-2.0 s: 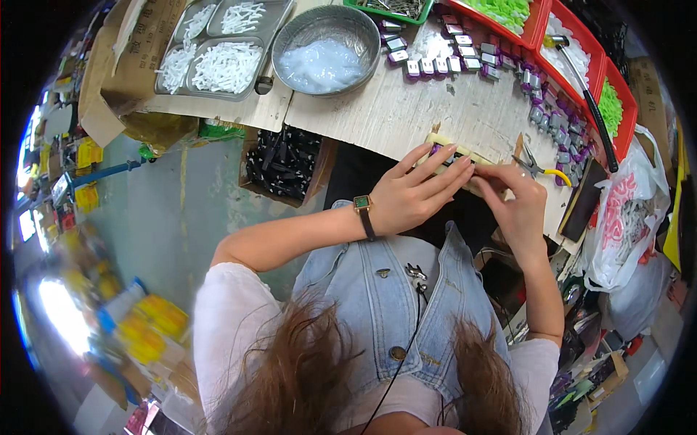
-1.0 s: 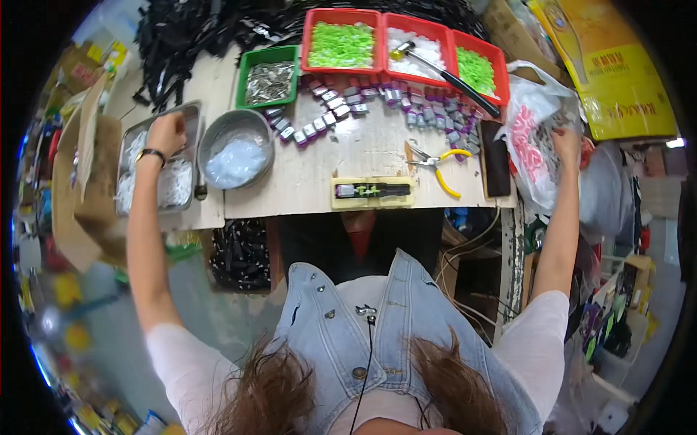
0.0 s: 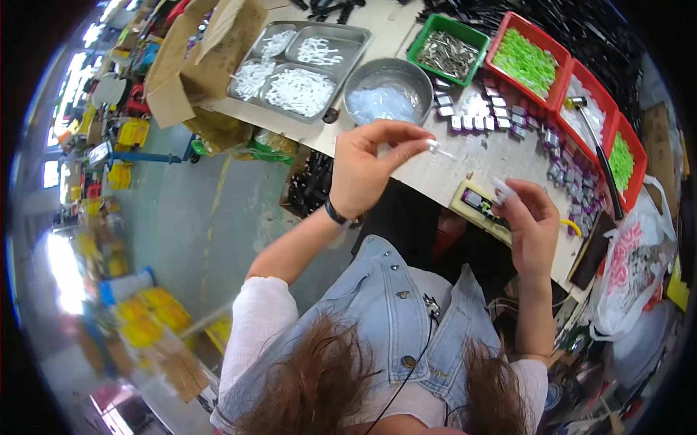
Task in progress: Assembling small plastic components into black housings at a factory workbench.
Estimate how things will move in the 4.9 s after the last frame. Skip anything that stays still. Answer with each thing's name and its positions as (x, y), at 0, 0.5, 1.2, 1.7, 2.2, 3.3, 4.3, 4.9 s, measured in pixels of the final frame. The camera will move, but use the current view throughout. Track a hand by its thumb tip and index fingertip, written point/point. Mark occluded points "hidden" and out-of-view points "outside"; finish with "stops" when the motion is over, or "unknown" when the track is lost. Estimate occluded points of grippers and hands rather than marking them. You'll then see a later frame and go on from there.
small hammer with black handle: (601, 154) (601, 154) (601, 154) (601, 154) (601, 154) (630, 218) (511, 252) (593, 146)
black plastic housing: (486, 208) (486, 208) (503, 226) (507, 224) hidden (500, 220) (494, 216) (472, 199)
black plastic cover: hidden hidden hidden hidden (577, 83) (502, 218) (494, 215) (472, 198)
thin white plastic stem: (439, 149) (478, 204) (506, 222) hidden hidden hidden hidden hidden
white plastic sleeve: (503, 188) (496, 215) (512, 227) (514, 227) hidden hidden hidden hidden
left hand: (418, 144)/(420, 134) (463, 206)/(468, 192) (485, 223)/(504, 214) (495, 233)/(503, 219) (512, 176)/(525, 136) (478, 222)/(495, 202) (472, 224)/(471, 186) (525, 230)/(533, 217)
right hand: (509, 201)/(508, 185) (509, 226)/(508, 209) (517, 231)/(520, 231) (607, 100)/(606, 100) (593, 95)/(595, 85) (597, 248)/(597, 237) (523, 261)/(519, 268) (579, 180)/(589, 172)

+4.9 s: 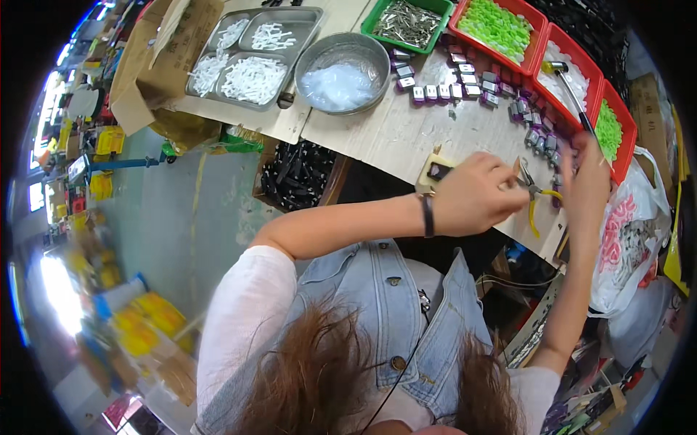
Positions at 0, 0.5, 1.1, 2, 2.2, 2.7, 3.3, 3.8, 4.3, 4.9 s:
yellow-handled pliers: (534, 189) (563, 200) (547, 195) (522, 189) (536, 195) (536, 195) stops
black plastic housing: (446, 173) (412, 183) (388, 160) hidden hidden hidden hidden hidden hidden hidden
black plastic cover: (446, 172) (422, 165) (387, 157) hidden hidden hidden hidden hidden hidden hidden
purple and silver component: hidden hidden hidden hidden hidden hidden hidden (500, 135) (496, 140) (444, 175)
left hand: (508, 205)/(517, 191) (402, 175)/(424, 175) (378, 166)/(380, 154) (280, 152)/(274, 145) (220, 102)/(215, 103) outside (443, 194)/(467, 187) (459, 214)/(479, 195) (433, 52)/(433, 48) (424, 14)/(420, 13)
right hand: (568, 152)/(579, 143) (552, 186)/(546, 177) (430, 173)/(434, 165) (501, 184)/(512, 188) (527, 199)/(538, 192) (545, 214)/(553, 205) (532, 143)/(530, 133) (511, 139)/(506, 127) (501, 147)/(502, 133) (453, 184)/(455, 168)

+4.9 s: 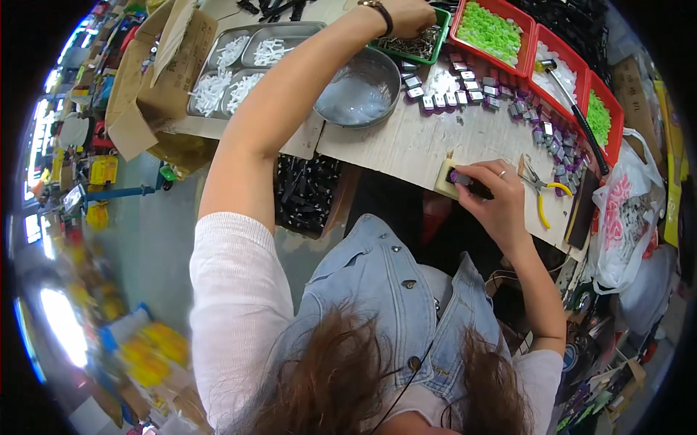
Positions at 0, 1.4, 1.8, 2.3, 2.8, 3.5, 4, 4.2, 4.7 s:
small metal spring: hidden hidden (477, 192) (489, 207) (473, 184) hidden hidden hidden hidden
small white plastic piece: hidden hidden hidden hidden hidden hidden hidden (530, 109) (482, 203)
left hand: (415, 25)/(411, 24) (417, 13)/(417, 12) (468, 201)/(470, 201) (487, 214)/(487, 214) (460, 204)/(462, 195) (458, 204)/(467, 199) (469, 196)/(470, 187) (488, 199)/(488, 192) (475, 210)/(474, 207)
right hand: (464, 185)/(465, 170) (503, 33)/(498, 22) (491, 180)/(485, 162) (496, 204)/(496, 192) (481, 186)/(485, 179) (560, 88)/(561, 81) (547, 79)/(549, 75) (538, 115)/(537, 110) (487, 209)/(492, 203)

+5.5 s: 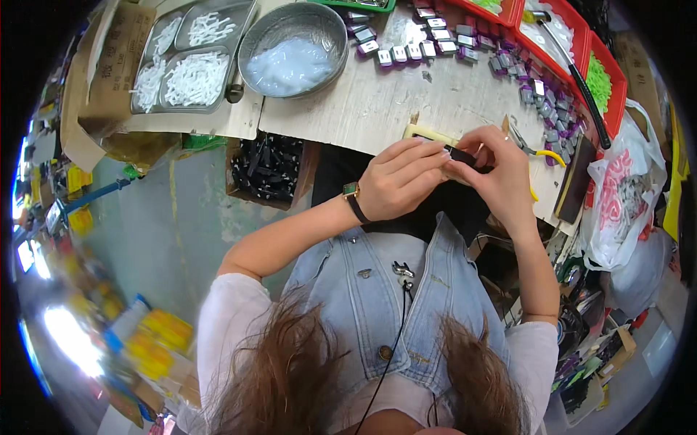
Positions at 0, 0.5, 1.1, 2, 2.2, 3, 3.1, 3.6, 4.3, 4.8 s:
thin white plastic stem: hidden hidden hidden hidden hidden hidden hidden hidden (326, 64) (397, 144)
white plastic sleeve: hidden hidden hidden hidden hidden hidden hidden hidden (490, 134) (429, 157)
left hand: (437, 176)/(441, 171) (427, 176)/(432, 174) (486, 211)/(489, 200) (449, 233)/(463, 206) (450, 192)/(464, 157) (227, 29)/(223, 12) (228, 25)/(232, 8) (203, 13)/(200, 7) (308, 64)/(309, 59) (374, 141)/(377, 131)
right hand: (456, 161)/(465, 142) (606, 106)/(605, 104) (526, 168)/(523, 153) (463, 226)/(464, 217) (479, 170)/(480, 163) (461, 162)/(467, 157) (462, 178)/(465, 148) (619, 185)/(620, 185) (503, 133)/(499, 119) (450, 166)/(451, 146)

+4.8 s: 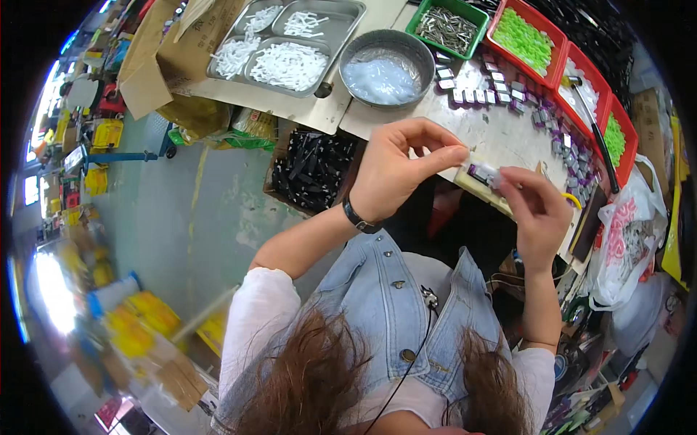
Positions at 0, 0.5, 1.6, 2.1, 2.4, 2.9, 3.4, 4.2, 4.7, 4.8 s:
small hammer with black handle: (597, 130) (597, 130) (597, 130) (597, 130) (597, 130) (616, 154) (532, 252) (563, 173) (588, 121) (594, 127)
black plastic housing: (492, 182) (508, 194) (510, 201) (510, 194) (510, 194) (507, 195) (507, 190) (499, 186) (472, 170) (470, 170)
black plastic cover: hidden hidden hidden (579, 19) (529, 173) (509, 193) (508, 190) (500, 185) (473, 169) (471, 169)
thin white plastic stem: (470, 159) (506, 189) hidden hidden hidden hidden hidden hidden hidden hidden
white plastic sleeve: (491, 174) (519, 201) (519, 200) (518, 195) (518, 195) hidden hidden hidden hidden hidden
left hand: (455, 153)/(457, 147) (499, 192)/(499, 172) (491, 208)/(507, 191) (508, 168)/(534, 149) (517, 177)/(541, 158) (494, 196)/(505, 181) (484, 200)/(505, 173) (476, 200)/(495, 177) (538, 200)/(541, 190) (531, 162)/(520, 156)
right hand: (504, 184)/(507, 169) (531, 203)/(526, 201) (554, 168)/(566, 160) (577, 26)/(584, 24) (533, 183)/(523, 174) (607, 180)/(605, 175) (534, 257)/(528, 262) (556, 195)/(559, 193) (571, 146)/(582, 137) (556, 201)/(567, 182)

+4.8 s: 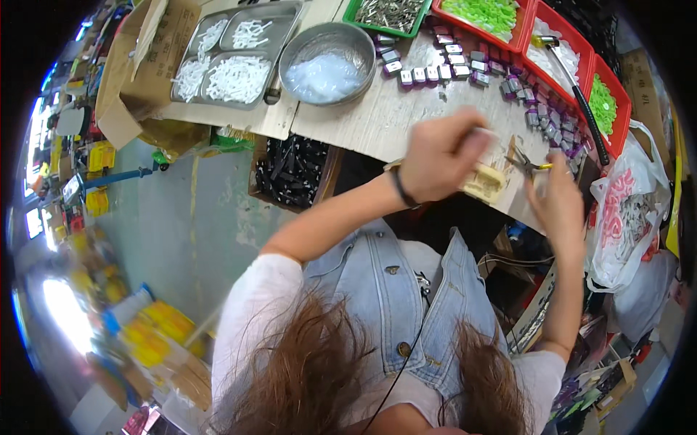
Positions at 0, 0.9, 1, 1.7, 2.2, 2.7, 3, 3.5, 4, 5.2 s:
yellow-handled pliers: (530, 167) hidden hidden hidden hidden hidden hidden (543, 191) stops
black plastic housing: (430, 157) (400, 164) (397, 166) hidden hidden hidden hidden hidden hidden hidden
black plastic housing: hidden hidden hidden hidden hidden (437, 163) (467, 172) (467, 178) (455, 168) (455, 168)
black plastic cover: (430, 156) (397, 161) (393, 163) hidden hidden hidden hidden hidden hidden hidden
purple and silver component: hidden hidden hidden hidden hidden hidden (488, 108) (486, 134) (437, 132) (459, 129)
left hand: (491, 143)/(480, 136) (401, 173)/(393, 150) (393, 177)/(393, 160) (235, 157)/(230, 149) outside (427, 170)/(441, 155) (439, 174)/(462, 173) (431, 187)/(462, 174) (387, 17)/(381, 13) (385, 4)/(385, 2)
right hand: (538, 180)/(549, 158) (434, 172)/(438, 164) (428, 177)/(432, 169) (526, 173)/(538, 167) (535, 174)/(545, 163) (482, 97)/(480, 85) (492, 115)/(492, 104) (494, 139)/(492, 131) (469, 149)/(470, 128) (464, 141)/(463, 124)

